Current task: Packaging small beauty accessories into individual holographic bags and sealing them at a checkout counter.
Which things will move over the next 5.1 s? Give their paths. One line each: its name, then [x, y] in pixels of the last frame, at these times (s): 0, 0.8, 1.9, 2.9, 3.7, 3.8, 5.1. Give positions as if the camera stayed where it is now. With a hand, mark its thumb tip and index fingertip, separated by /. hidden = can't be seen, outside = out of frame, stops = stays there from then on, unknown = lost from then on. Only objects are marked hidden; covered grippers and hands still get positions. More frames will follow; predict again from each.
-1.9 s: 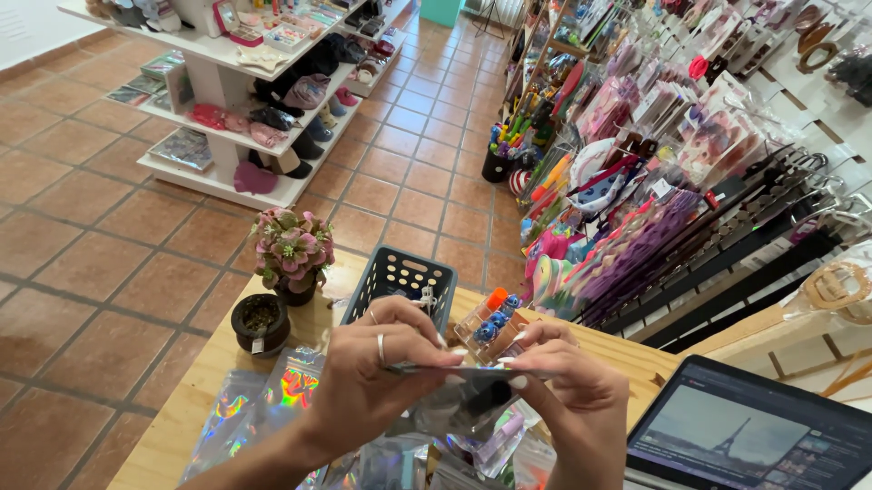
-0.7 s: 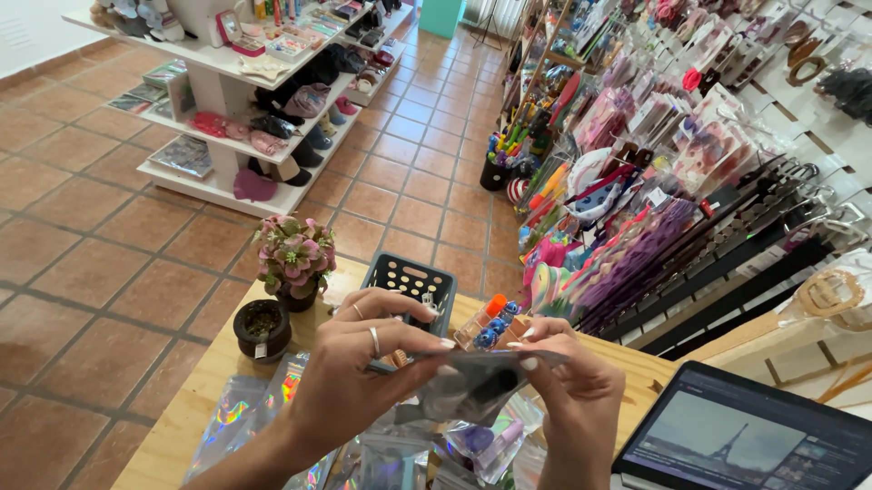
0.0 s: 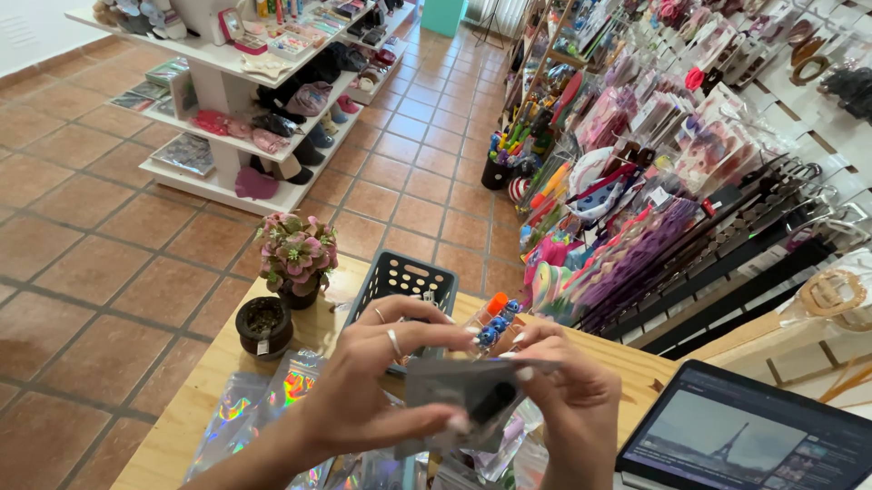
holographic bag with white clip and dark tube: [467, 399] [463, 410] [468, 424] [440, 484] [423, 463] [426, 461] hidden
holographic zip bag: [292, 391] [292, 391] [292, 391] [292, 391] [292, 457] [283, 462] [386, 456]
left hand: [459, 416]/[468, 343] [467, 384]/[469, 373] [454, 384]/[476, 371] [484, 403]/[435, 398] [312, 399]/[325, 363] [314, 407]/[324, 364] [423, 396]/[447, 402]
right hand: [518, 367]/[511, 371] [480, 382]/[479, 370] [506, 436]/[495, 389] outside/[465, 449] [431, 479]/[464, 428] [434, 478]/[460, 433] [452, 440]/[464, 377]

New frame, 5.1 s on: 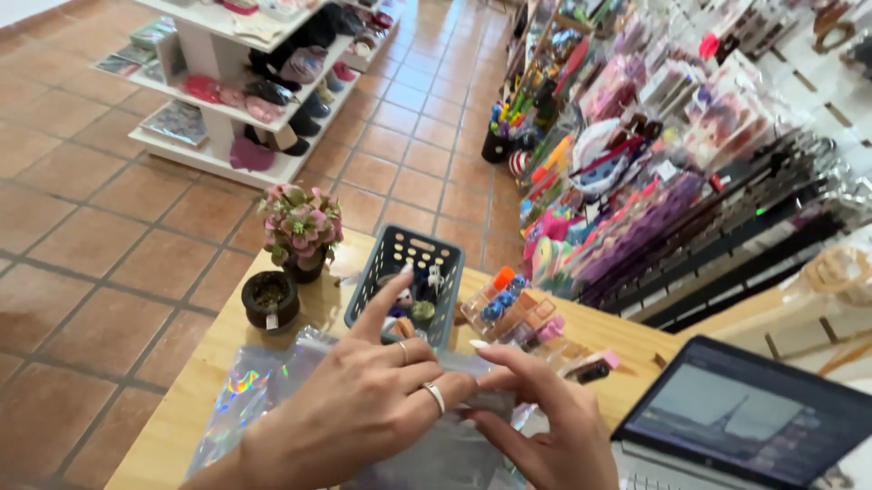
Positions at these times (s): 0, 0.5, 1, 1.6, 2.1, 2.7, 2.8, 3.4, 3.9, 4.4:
holographic zip bag: [447, 438] [487, 385] [472, 383] [464, 406] [464, 400] [479, 413] [481, 407] [478, 408] [478, 399] [459, 401]
left hand: [448, 369]/[471, 375] [503, 337]/[498, 339] [491, 346]/[494, 339] [491, 348]/[479, 363] [485, 335]/[474, 354] [504, 373]/[507, 371] [503, 362]/[502, 363] [503, 357]/[485, 370] [501, 362]/[503, 362] [495, 356]/[487, 355]
right hand: [471, 411]/[485, 351] [505, 362]/[494, 332] [501, 353]/[484, 343] [483, 341]/[476, 345] [487, 333]/[481, 333] [500, 353]/[487, 358] [502, 347]/[489, 343] [496, 354]/[484, 347] [509, 354]/[495, 357] [493, 351]/[475, 348]

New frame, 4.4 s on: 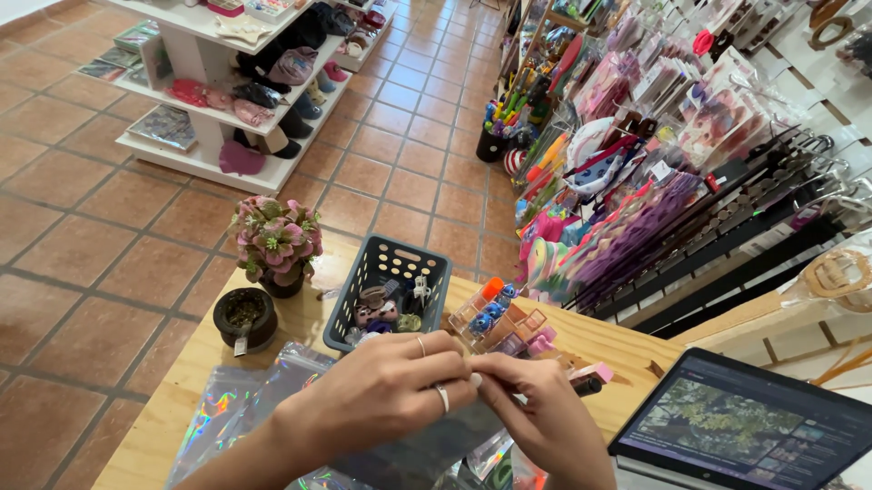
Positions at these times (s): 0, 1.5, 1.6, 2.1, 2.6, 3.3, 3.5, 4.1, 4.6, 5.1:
holographic zip bag: [429, 446] [450, 472] [496, 471] [451, 439] [341, 470] [347, 417] [345, 422] [361, 415] [393, 450] [416, 464]
lip gloss tube with black cap: [585, 387] [585, 387] [585, 387] [585, 387] [585, 387] [585, 387] [585, 387] [568, 372] [551, 339] [486, 359]
left hand: [473, 389]/[465, 386] [461, 427]/[468, 417] [479, 469]/[499, 461] [459, 395]/[444, 386] [369, 411]/[348, 411] [341, 370]/[330, 366] [336, 373]/[324, 370] [358, 373]/[344, 370] [425, 401]/[411, 398] [451, 420]/[438, 412]
right hand: [474, 378]/[456, 374] [459, 441]/[471, 418] [476, 459]/[463, 418] [489, 400]/[495, 398] [521, 334]/[541, 296] [649, 384]/[653, 357] [643, 390]/[634, 369] [591, 400]/[581, 379] [626, 362]/[624, 337] [561, 343]/[554, 314]

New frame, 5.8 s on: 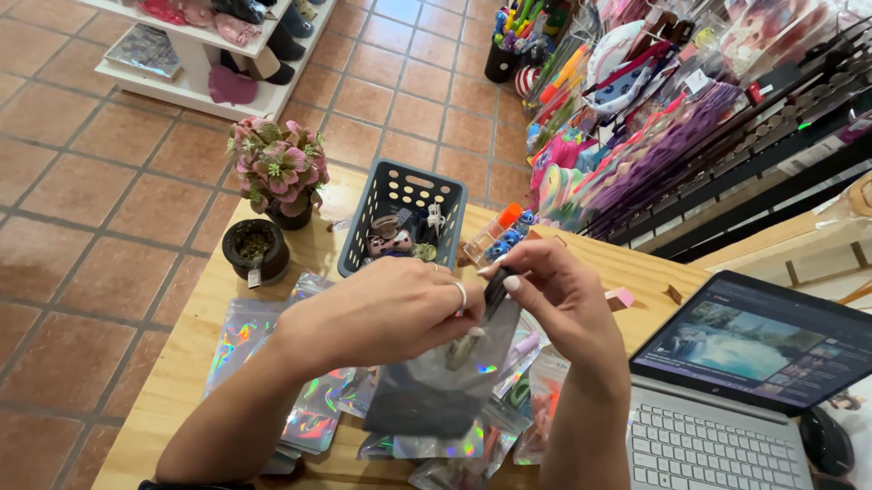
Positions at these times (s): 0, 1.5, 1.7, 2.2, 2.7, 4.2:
holographic zip bag: [439, 374] [384, 407] [390, 407] [392, 463] [423, 420] [418, 341]
lip gloss tube with black cap: [480, 320] [424, 386] [417, 399] hidden hidden [439, 342]
pink leopard-print hair claw clip: [390, 240] [390, 240] [390, 240] [390, 240] [390, 240] [508, 245]
left hand: [475, 328]/[453, 318] [456, 313]/[435, 305] [447, 348]/[433, 342] [460, 379]/[457, 381] [445, 390]/[440, 386] [465, 290]/[484, 282]
right hand: [504, 283]/[502, 258] [451, 361]/[451, 350] [451, 379]/[445, 364] [424, 232]/[414, 218] [403, 244]/[395, 210] [521, 260]/[510, 222]

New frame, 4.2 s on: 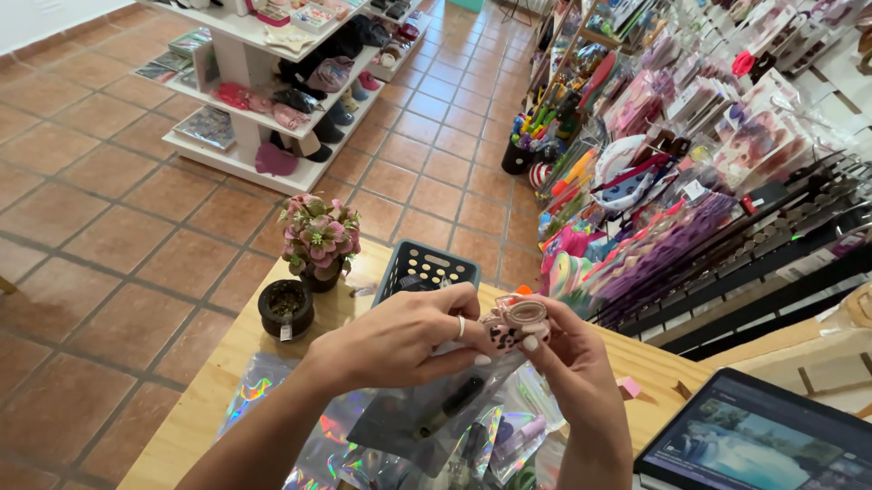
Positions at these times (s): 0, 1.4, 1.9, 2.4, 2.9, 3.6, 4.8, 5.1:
holographic zip bag: [429, 406] [390, 479] [435, 422] [432, 414] [445, 418] [450, 415] [438, 417] [442, 418]
lip gloss tube with black cap: [450, 407] [411, 470] [455, 428] [449, 416] [468, 419] stops
pink leopard-print hair claw clip: [516, 324] [505, 314] [529, 338] [521, 333] [528, 331] [555, 313] [499, 325] [500, 325]
left hand: [476, 360]/[494, 354] [457, 438]/[440, 430] [479, 379]/[486, 374] [493, 376]/[483, 371] [501, 367]/[496, 363] [502, 368]/[505, 362] [512, 370]/[519, 370] [508, 365]/[517, 361]
right hand: [528, 338]/[519, 302] [521, 312]/[509, 290] [542, 346]/[559, 316] [529, 333]/[547, 300] [509, 352]/[533, 286] [559, 320]/[582, 299] [516, 333]/[519, 326] [530, 338]/[532, 305]

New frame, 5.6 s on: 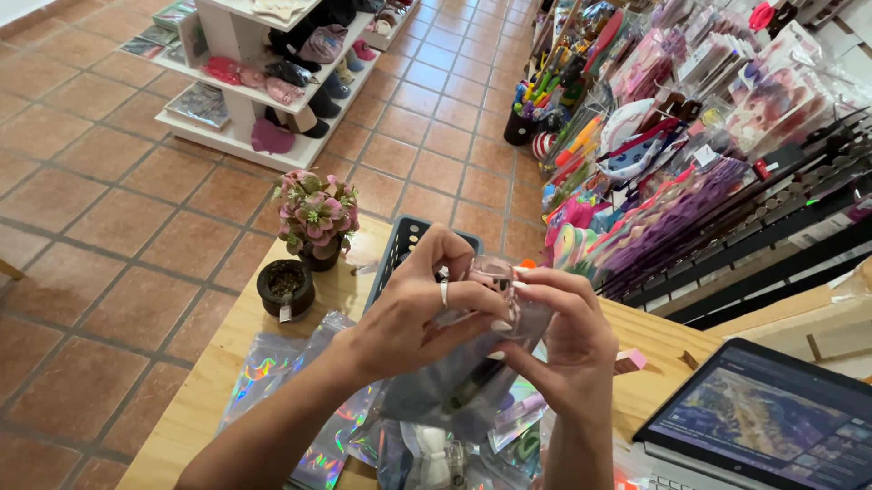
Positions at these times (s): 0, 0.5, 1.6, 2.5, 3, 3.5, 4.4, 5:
holographic zip bag: [461, 370] [461, 378] [436, 370] [487, 340] [507, 316] [506, 320] [514, 340] [530, 366]
lip gloss tube with black cap: [473, 384] [475, 380] [436, 392] [492, 355] [520, 337] [527, 341] hidden hidden
pink leopard-print hair claw clip: [490, 283] [493, 289] [469, 333] [487, 333] [491, 322] [486, 354] hidden hidden
left hand: [495, 318]/[505, 313] [497, 322]/[506, 317] [496, 342]/[509, 236] [487, 374]/[512, 252] [528, 339]/[500, 274] [518, 326]/[512, 285] [512, 326]/[509, 311] [518, 350]/[519, 352]
right hand: [498, 346]/[524, 289] [496, 348]/[524, 287] [499, 339]/[493, 342] [520, 347]/[505, 325] [560, 298]/[556, 274] [572, 287]/[563, 276] [518, 330]/[530, 328] [523, 359]/[536, 366]

